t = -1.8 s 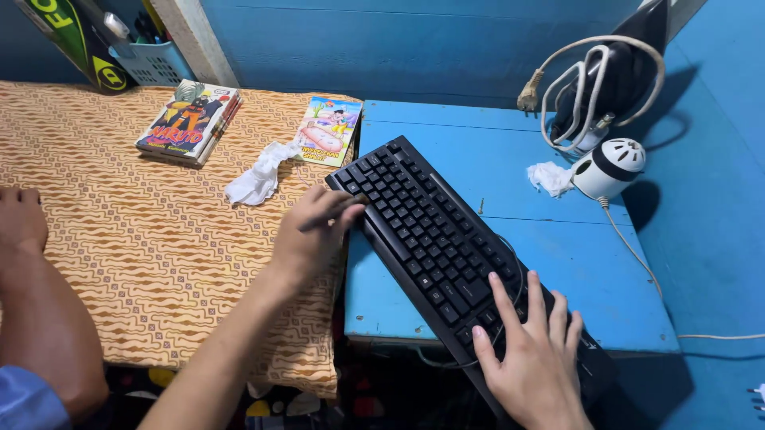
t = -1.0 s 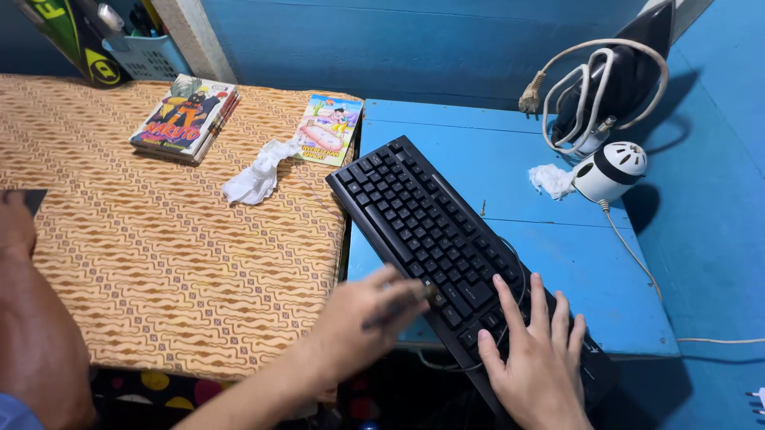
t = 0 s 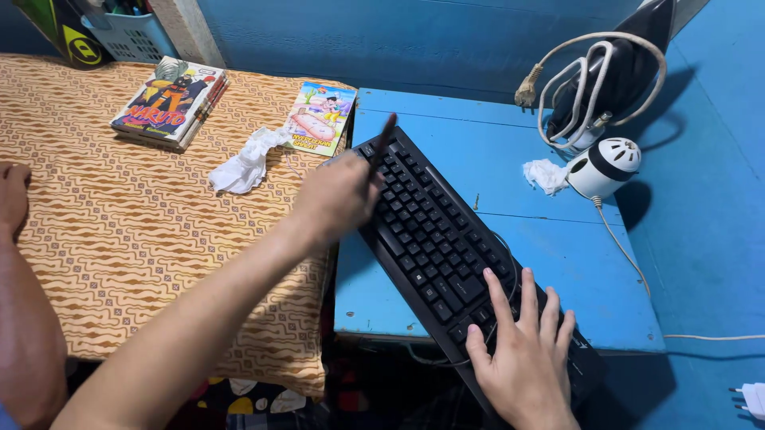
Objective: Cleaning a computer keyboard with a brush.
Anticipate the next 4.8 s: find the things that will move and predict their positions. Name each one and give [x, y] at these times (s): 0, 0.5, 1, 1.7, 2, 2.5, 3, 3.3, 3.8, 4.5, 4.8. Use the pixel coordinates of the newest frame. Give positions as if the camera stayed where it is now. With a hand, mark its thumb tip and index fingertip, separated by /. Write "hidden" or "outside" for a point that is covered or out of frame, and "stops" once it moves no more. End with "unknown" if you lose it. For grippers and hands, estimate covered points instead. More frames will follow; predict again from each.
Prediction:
dark-handled paintbrush: [379, 153] [393, 201] [433, 199] [433, 215] [393, 148] [407, 139] [469, 214] [415, 138] [407, 121] [380, 131] [485, 283]
left hand: [378, 179]/[365, 179] [375, 208]/[373, 197] [436, 232]/[436, 229] [443, 236]/[431, 227] [401, 175]/[402, 173] [407, 169]/[403, 171] [469, 243]/[470, 233] [411, 157]/[402, 160] [411, 143]/[408, 146] [395, 136]/[387, 147] [485, 289]/[477, 283]
right hand: [473, 329]/[490, 266] [475, 327]/[492, 263] [473, 327]/[491, 263] [477, 331]/[493, 266] [474, 333]/[493, 268] [476, 332]/[502, 268] [475, 330]/[515, 269] [476, 332]/[519, 271] [479, 328]/[532, 274] [479, 329]/[531, 273] [457, 317]/[513, 263]

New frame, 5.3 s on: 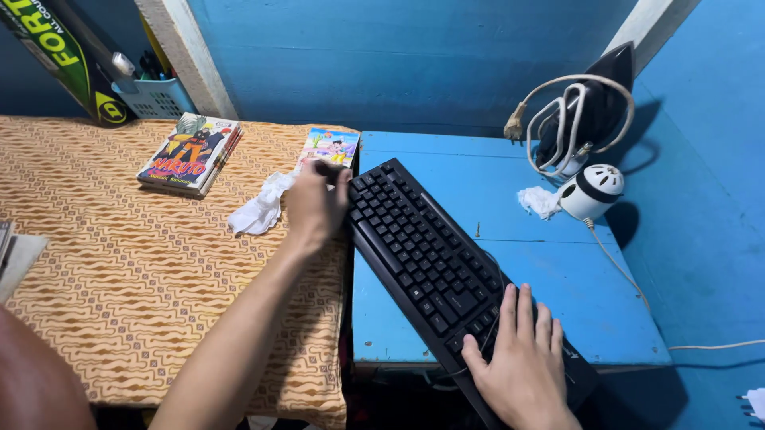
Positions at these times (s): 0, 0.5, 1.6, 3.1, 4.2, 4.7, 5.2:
dark-handled paintbrush: [331, 174] [317, 166] [288, 171] [337, 190] [356, 225] [361, 233] [367, 256]
left hand: [351, 177]/[339, 181] [343, 165]/[339, 157] [310, 159]/[315, 161] [357, 201]/[354, 197] [378, 210]/[378, 207] [390, 218]/[386, 208] [397, 228]/[401, 213]
right hand: [472, 338]/[516, 282] [385, 254]/[390, 202] [371, 214]/[373, 179] [392, 240]/[393, 198] [447, 364]/[464, 294] [504, 397]/[506, 363] outside/[568, 386]

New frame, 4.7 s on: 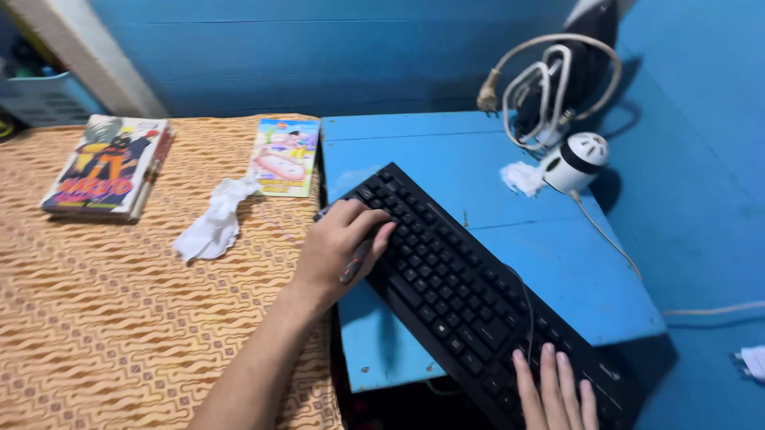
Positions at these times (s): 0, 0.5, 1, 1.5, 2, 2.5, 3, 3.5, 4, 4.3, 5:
black computer keyboard: [469, 301] [488, 304] [500, 320] [506, 323] [566, 341] [569, 333] [542, 313] [520, 295] [504, 294] [489, 292] [480, 291]
dark-handled paintbrush: [360, 253] [370, 277] [373, 277] [354, 264] [362, 263] [388, 267] [581, 295] [676, 332] [700, 386] [630, 406] [629, 375]
left hand: [391, 230]/[386, 219] [400, 239]/[403, 222] [400, 239]/[402, 219] [385, 231]/[391, 203] [385, 225]/[383, 204] [418, 239]/[415, 215] [616, 306]/[589, 287] [677, 384]/[631, 359] outside/[640, 412] outside/[594, 427] [643, 394]/[619, 376]
right hand: [527, 391]/[524, 356] outside/[596, 376] [646, 396]/[642, 384] [645, 381]/[617, 369] [669, 417]/[663, 385] outside/[654, 385] outside/[650, 392] outside/[580, 405] outside outside outside

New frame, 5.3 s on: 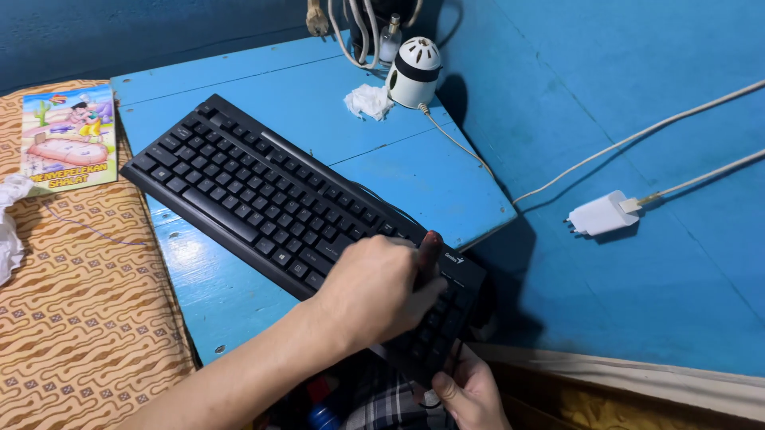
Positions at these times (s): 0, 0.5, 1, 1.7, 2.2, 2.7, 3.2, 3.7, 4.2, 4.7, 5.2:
black computer keyboard: [308, 229] [310, 231] [307, 230] [304, 228] [307, 232] [312, 233] [326, 236] [300, 247] [289, 246] stops
dark-handled paintbrush: [424, 265] [363, 296] [371, 369] [353, 319] [308, 284] [303, 271] [264, 246] [253, 277] [217, 276] [215, 274] [188, 262]
left hand: [436, 299]/[405, 294] [384, 315]/[366, 309] [377, 356]/[380, 327] [388, 326]/[388, 309] [326, 268]/[326, 236] [334, 267]/[331, 254] [273, 227]/[266, 213] [276, 235]/[264, 246] [250, 233]/[248, 258] [251, 249]/[242, 234] [197, 225]/[170, 198]
right hand: [442, 376]/[426, 343] [428, 368]/[419, 335] [418, 347]/[407, 317] [418, 352]/[404, 328] [418, 352]/[401, 336] [419, 349]/[403, 333] [420, 348]/[421, 316] [413, 272]/[422, 221] [336, 271]/[329, 219] stops

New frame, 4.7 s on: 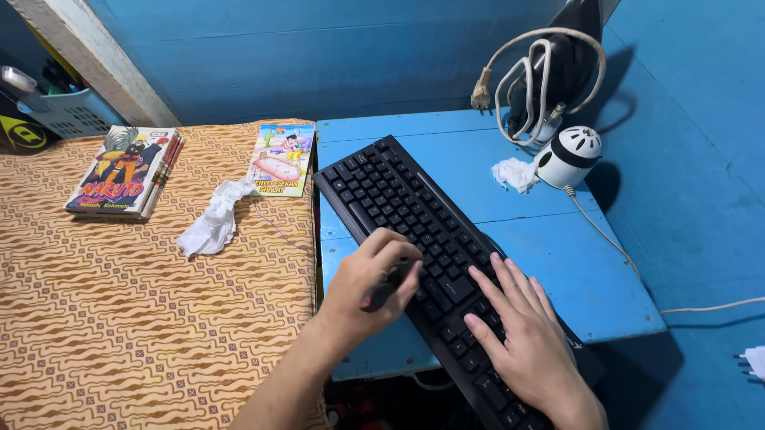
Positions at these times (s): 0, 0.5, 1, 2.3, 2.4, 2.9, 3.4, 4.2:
dark-handled paintbrush: [387, 284] [361, 267] [394, 275] [410, 270] [412, 269] [446, 285] [435, 247] [420, 240]
left hand: [419, 273]/[417, 259] [374, 239]/[366, 215] [437, 279]/[429, 266] [426, 267]/[422, 257] [424, 266]/[422, 256] [433, 281]/[450, 262] [438, 278]/[437, 252] [442, 266]/[436, 260]
right hand: [470, 316]/[473, 264] [470, 319]/[473, 266] [472, 320]/[475, 269] [482, 293]/[484, 248] [483, 293]/[484, 249] [478, 297]/[478, 250] [452, 331]/[458, 275] [454, 326]/[489, 262]

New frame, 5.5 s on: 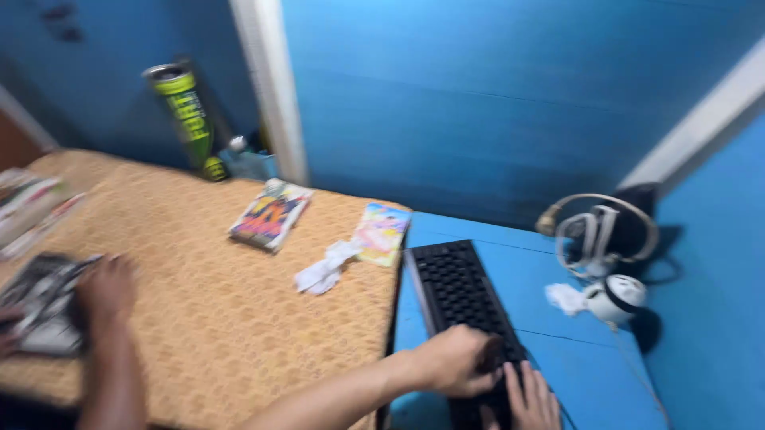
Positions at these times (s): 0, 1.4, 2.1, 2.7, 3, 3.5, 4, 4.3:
dark-handled paintbrush: [489, 356] [473, 310] [441, 260] [457, 402] [457, 403] [457, 404] [458, 363] [450, 318]
left hand: [497, 371]/[487, 358] [468, 315]/[482, 303] [447, 269]/[451, 262] [479, 406]/[488, 390] [479, 407]/[487, 390] [480, 409]/[488, 393] [477, 372]/[483, 359] [465, 325]/[469, 316]
right hand: [486, 408]/[510, 366] [486, 420]/[514, 374] [488, 418]/[516, 371] [485, 426]/[509, 368] [484, 426]/[507, 371] [485, 426]/[509, 373] [486, 422]/[509, 372] [487, 420]/[509, 373]

